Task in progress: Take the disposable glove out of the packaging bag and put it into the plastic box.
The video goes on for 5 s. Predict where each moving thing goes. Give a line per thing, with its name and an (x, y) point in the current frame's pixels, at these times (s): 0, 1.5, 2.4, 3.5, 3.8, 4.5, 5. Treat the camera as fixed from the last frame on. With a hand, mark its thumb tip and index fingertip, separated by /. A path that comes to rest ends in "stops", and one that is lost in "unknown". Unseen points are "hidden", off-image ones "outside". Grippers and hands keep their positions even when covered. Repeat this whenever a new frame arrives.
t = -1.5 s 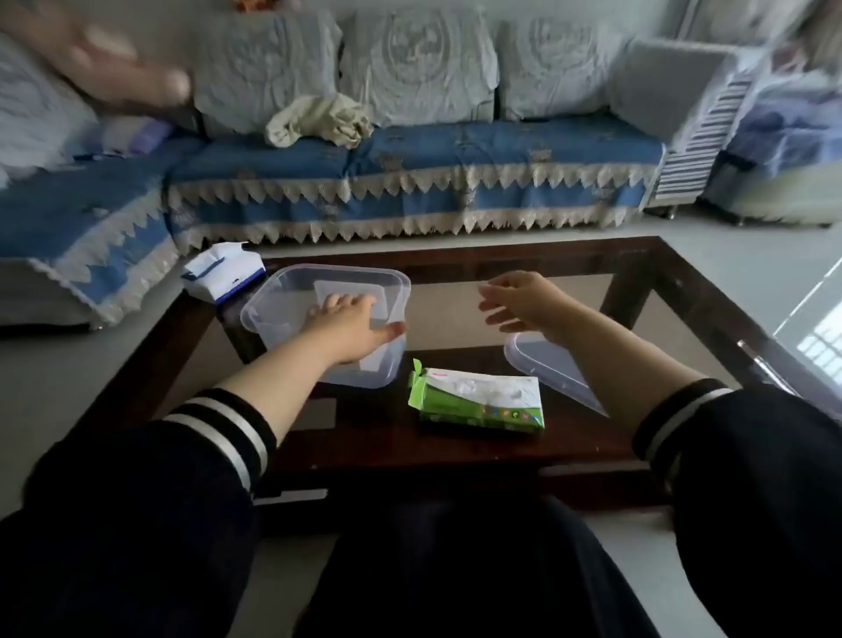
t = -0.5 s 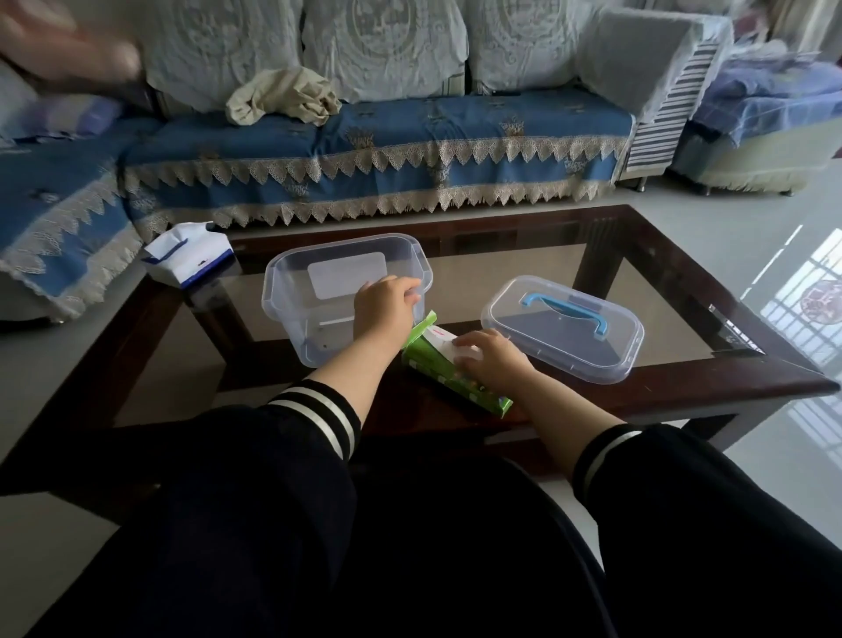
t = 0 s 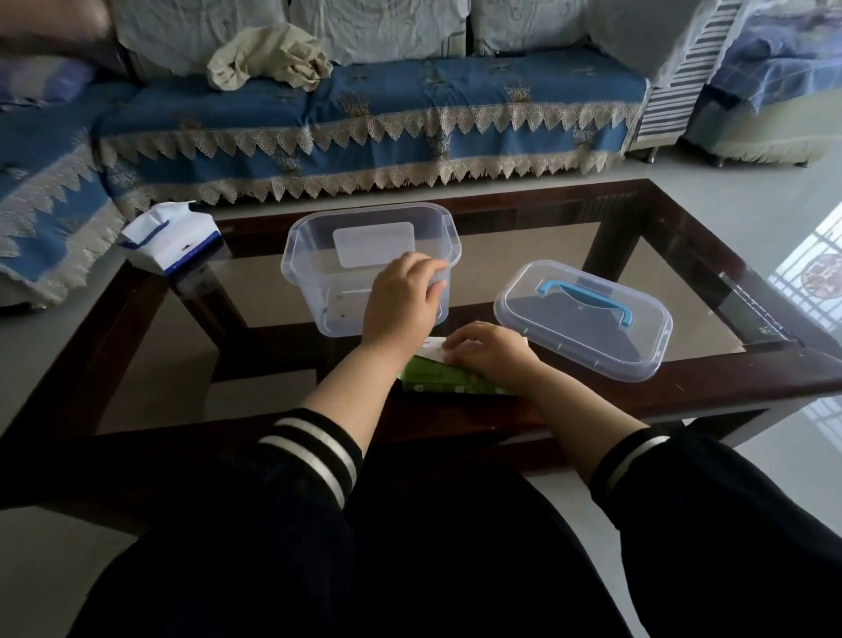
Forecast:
green and white glove package: (454, 370) (397, 361) (398, 361) (398, 361) (398, 361) (394, 368) (405, 363)
clear disposable glove: hidden hidden (341, 193) (352, 204) (376, 254) (370, 261) (370, 261)
left hand: (439, 282)/(440, 265) (386, 386)/(387, 333) (358, 183)/(315, 156) (342, 231)/(325, 198) (354, 297)/(353, 277) (385, 273)/(384, 273) (406, 374)/(389, 328)
right hand: (444, 353)/(442, 348) (386, 339)/(386, 345) (375, 208)/(380, 196) (403, 229)/(401, 225) (408, 243)/(400, 250) (385, 361)/(378, 339) (401, 349)/(399, 339)

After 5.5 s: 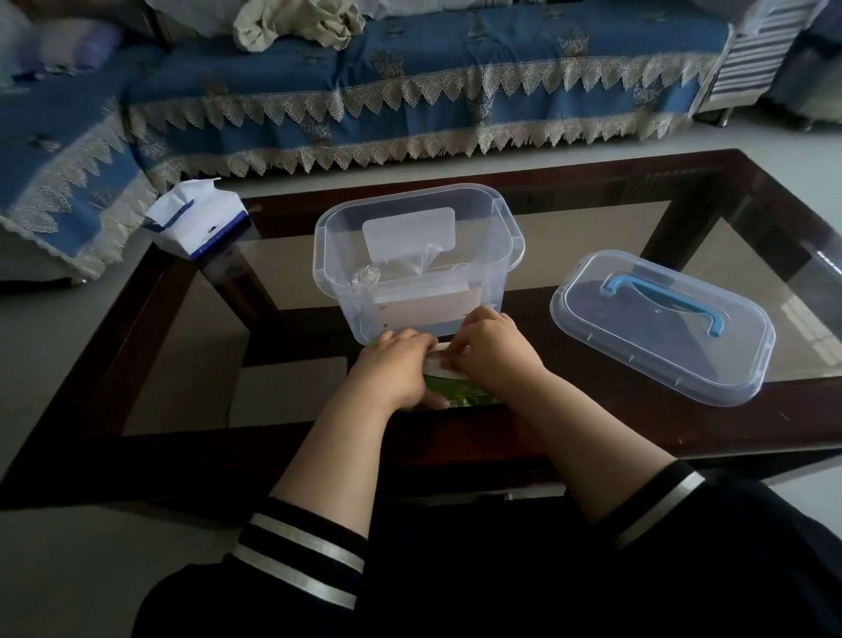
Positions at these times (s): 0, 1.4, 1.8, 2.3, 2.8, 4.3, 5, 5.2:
clear disposable glove: hidden (442, 241) (460, 243) (425, 231) (416, 260) (416, 260) hidden hidden
clear disposable glove: hidden hidden hidden hidden hidden (447, 344) (456, 284) (459, 231)
left hand: (450, 398)/(438, 335) (461, 331)/(440, 321) (408, 223)/(399, 168) (375, 240)/(383, 234) (380, 233)/(382, 234) (443, 400)/(435, 352) (453, 210)/(439, 173) (443, 182)/(461, 144)
right hand: (444, 355)/(442, 348) (490, 225)/(503, 203) (496, 239)/(506, 170) (528, 203)/(527, 187) (455, 293)/(449, 289) (453, 289)/(447, 297) (502, 229)/(495, 230) (493, 224)/(508, 200)

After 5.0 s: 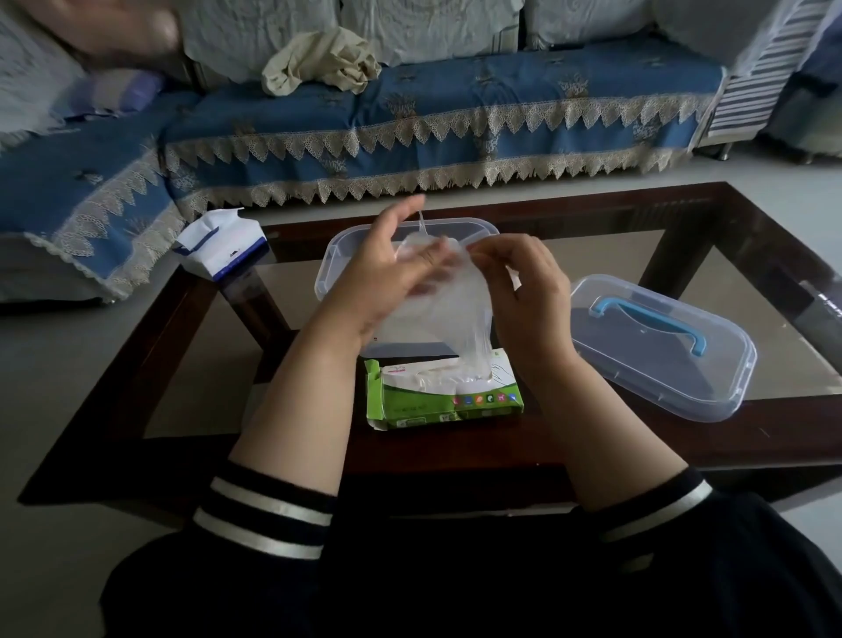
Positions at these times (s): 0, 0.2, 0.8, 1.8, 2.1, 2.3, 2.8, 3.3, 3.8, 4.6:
clear disposable glove: (445, 300) (448, 253) (414, 284) (412, 284) (412, 284) (412, 284) (412, 284) hidden hidden hidden
clear disposable glove: hidden hidden hidden hidden hidden hidden (437, 377) (414, 275) (418, 291) (407, 274)
left hand: (440, 235)/(430, 204) (433, 212)/(448, 180) (385, 313)/(389, 273) (453, 410)/(440, 360) (451, 412)/(445, 375) (450, 412)/(439, 364) (445, 409)/(447, 372) (426, 370)/(413, 346) (399, 224)/(381, 193) (398, 281)/(384, 242)
right hand: (483, 252)/(479, 253) (476, 248)/(490, 228) (439, 296)/(443, 283) (434, 376)/(432, 376) (443, 359)/(441, 360) (434, 384)/(433, 374) (436, 359)/(435, 366) (474, 271)/(473, 266) (469, 275)/(467, 268) (403, 323)/(423, 287)

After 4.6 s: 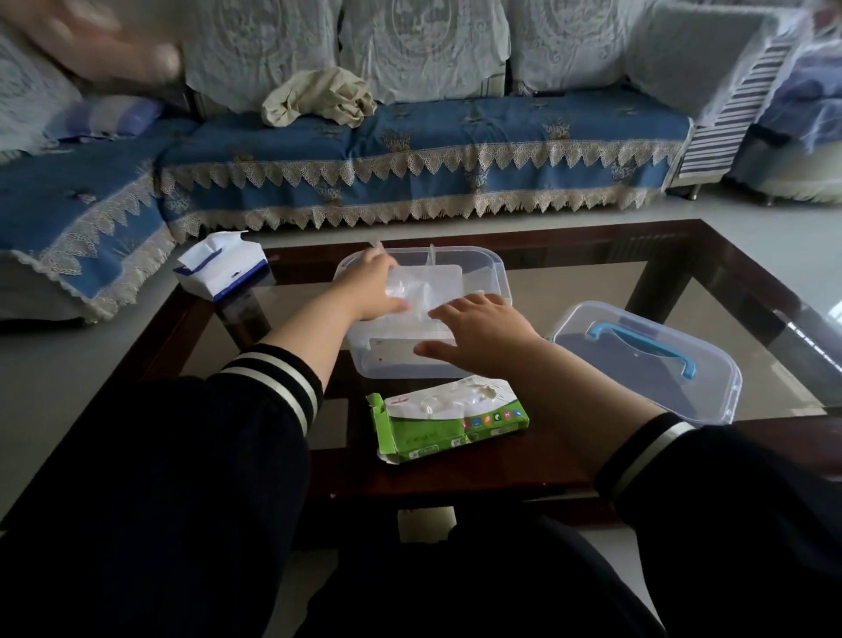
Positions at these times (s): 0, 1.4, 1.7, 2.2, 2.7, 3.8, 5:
green and white glove package: (449, 418) (449, 455) (447, 447) (450, 447) (451, 451) (455, 465) (446, 461)
clear disposable glove: (412, 297) (429, 338) (429, 338) (429, 338) (429, 338) hidden hidden
left hand: (406, 304)/(391, 266) (442, 436)/(444, 409) (452, 462)/(441, 411) (450, 462)/(445, 414) (448, 466)/(442, 416) (422, 335)/(413, 364) (397, 335)/(410, 330)
right hand: (415, 343)/(430, 309) (438, 437)/(439, 414) (439, 432)/(440, 424) (451, 419)/(455, 420) (447, 429)/(452, 426) (490, 393)/(489, 392) (467, 473)/(483, 398)

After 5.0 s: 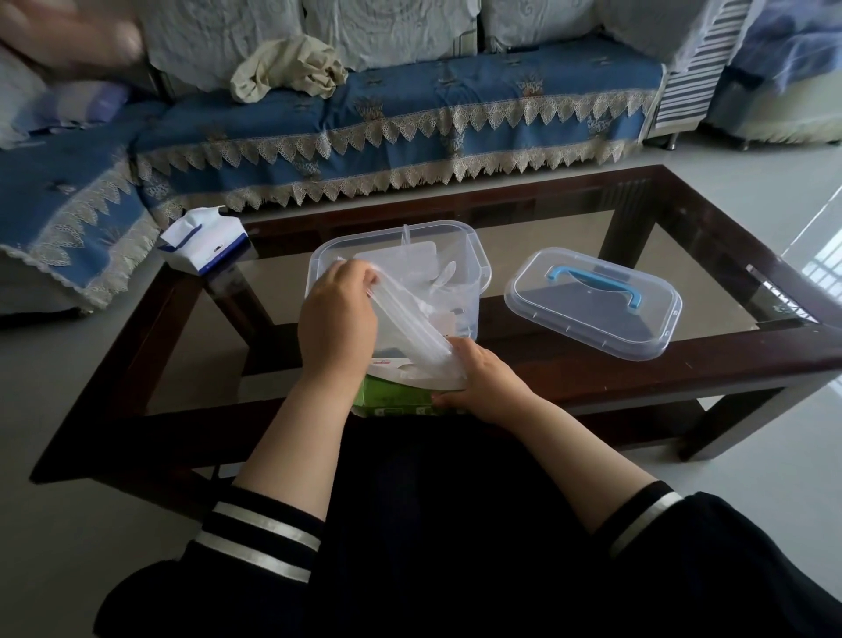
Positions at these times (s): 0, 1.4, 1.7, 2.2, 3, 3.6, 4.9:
clear disposable glove: (408, 320) (399, 265) (400, 266) hidden hidden hidden hidden
clear disposable glove: hidden (422, 330) (422, 330) (429, 331) (403, 285) (394, 292) (400, 259)
left hand: (355, 277)/(368, 273) (367, 296)/(350, 281) (386, 242)/(367, 245) (430, 293)/(427, 296) (383, 212)/(382, 210) (361, 263)/(372, 206) (336, 248)/(345, 242)
right hand: (432, 398)/(445, 335) (432, 397)/(444, 336) (432, 398)/(444, 336) (430, 399)/(447, 337) (428, 390)/(449, 334) (434, 273)/(399, 317) (456, 217)/(460, 202)

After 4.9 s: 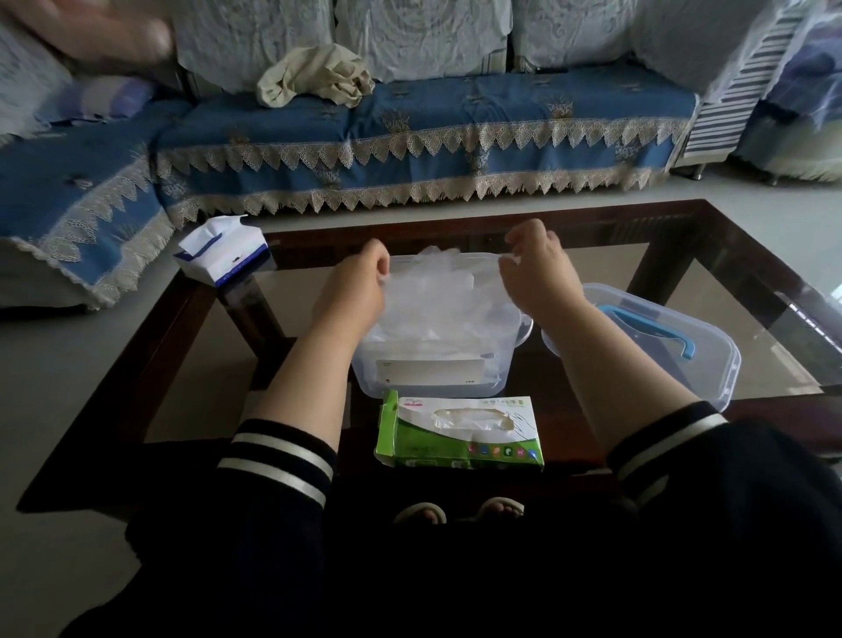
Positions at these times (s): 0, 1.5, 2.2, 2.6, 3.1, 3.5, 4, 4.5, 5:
clear disposable glove: (441, 292) (433, 323) (433, 323) (433, 323) (433, 323) (433, 323) hidden hidden hidden
clear disposable glove: hidden hidden hidden hidden (453, 421) (450, 421) (455, 381) (475, 332) (480, 371)
left hand: (371, 275)/(382, 269) (444, 351)/(442, 345) (454, 456)/(439, 398) (454, 453)/(441, 392) (452, 456)/(440, 404) (449, 455)/(447, 396) (448, 454)/(434, 406) (386, 299)/(402, 315) (495, 306)/(517, 293)
right hand: (507, 251)/(510, 235) (454, 399)/(461, 395) (451, 418)/(445, 409) (457, 418)/(446, 409) (461, 404)/(458, 403) (447, 413)/(447, 416) (490, 341)/(488, 345) (515, 324)/(511, 314) (487, 333)/(527, 257)

